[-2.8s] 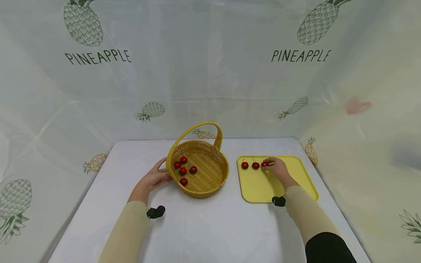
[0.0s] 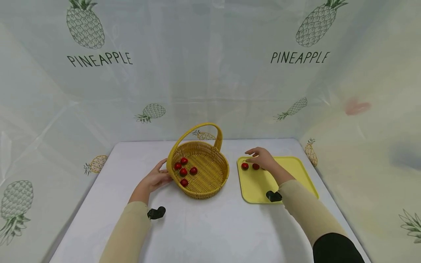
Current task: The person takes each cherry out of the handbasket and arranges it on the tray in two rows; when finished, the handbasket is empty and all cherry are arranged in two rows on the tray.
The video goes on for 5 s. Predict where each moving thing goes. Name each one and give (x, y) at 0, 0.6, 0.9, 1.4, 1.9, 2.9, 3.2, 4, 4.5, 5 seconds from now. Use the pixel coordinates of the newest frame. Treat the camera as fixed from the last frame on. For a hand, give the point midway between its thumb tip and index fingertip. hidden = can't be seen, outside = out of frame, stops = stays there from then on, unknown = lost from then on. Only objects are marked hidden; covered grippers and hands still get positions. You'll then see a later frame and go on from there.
red cherry: (193, 171) (193, 171) (193, 171) (193, 171) (193, 171) (193, 171) (193, 171) (193, 172) (197, 170) (203, 171)
right hand: (248, 158) (225, 161) (215, 163) (203, 165) (196, 166) (192, 172) (192, 172) (192, 174) (197, 172) (202, 173)

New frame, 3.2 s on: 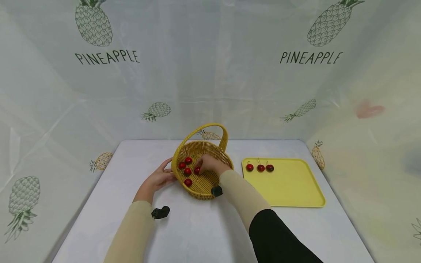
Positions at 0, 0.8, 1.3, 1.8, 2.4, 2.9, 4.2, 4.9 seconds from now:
red cherry: (197, 171) (198, 172) (202, 170) (208, 171) (216, 170) (228, 168) (261, 165) (275, 167)
right hand: (197, 172) (197, 174) (202, 173) (207, 173) (216, 173) (228, 171) (261, 169) (275, 169)

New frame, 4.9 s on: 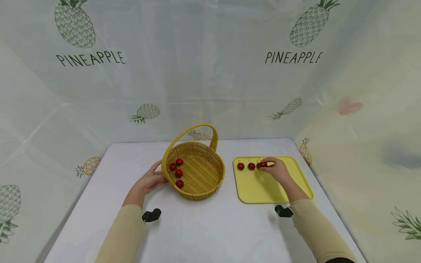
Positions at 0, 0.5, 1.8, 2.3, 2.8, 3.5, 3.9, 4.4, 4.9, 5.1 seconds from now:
right hand: (264, 166) (270, 166) (271, 165) (272, 165) (271, 162) (258, 158) (245, 159) (227, 160) (210, 163) (203, 165)

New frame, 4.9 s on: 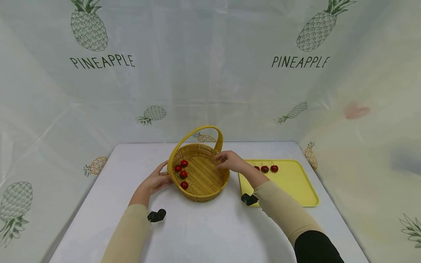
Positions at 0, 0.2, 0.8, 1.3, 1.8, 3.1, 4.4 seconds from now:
red cherry: (184, 186) (184, 186) (184, 186) (184, 186) (184, 186) (185, 184) (204, 172)
right hand: (215, 165) (208, 167) (194, 173) (188, 177) (185, 183) (185, 188) (204, 174)

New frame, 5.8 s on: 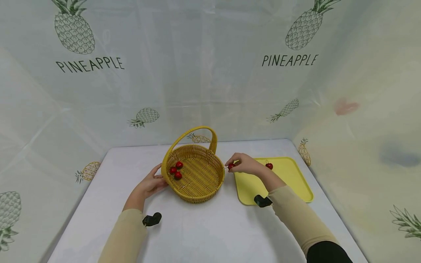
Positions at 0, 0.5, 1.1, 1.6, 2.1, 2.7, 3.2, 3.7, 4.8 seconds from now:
red cherry: (231, 167) (238, 168) (239, 173) (243, 177) (245, 180) stops
right hand: (229, 170) (237, 171) (238, 176) (242, 180) (245, 183) (245, 184) (244, 184) (244, 184) (222, 169)

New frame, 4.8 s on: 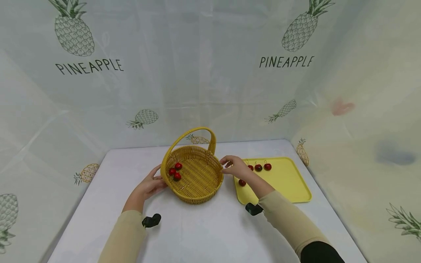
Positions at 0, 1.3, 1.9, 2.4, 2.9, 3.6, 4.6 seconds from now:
red cherry: (177, 177) (177, 177) (177, 177) (177, 177) (177, 177) (180, 180) (195, 178)
right hand: (221, 170) (187, 173) (180, 177) (176, 179) (175, 182) (179, 184) (194, 184)

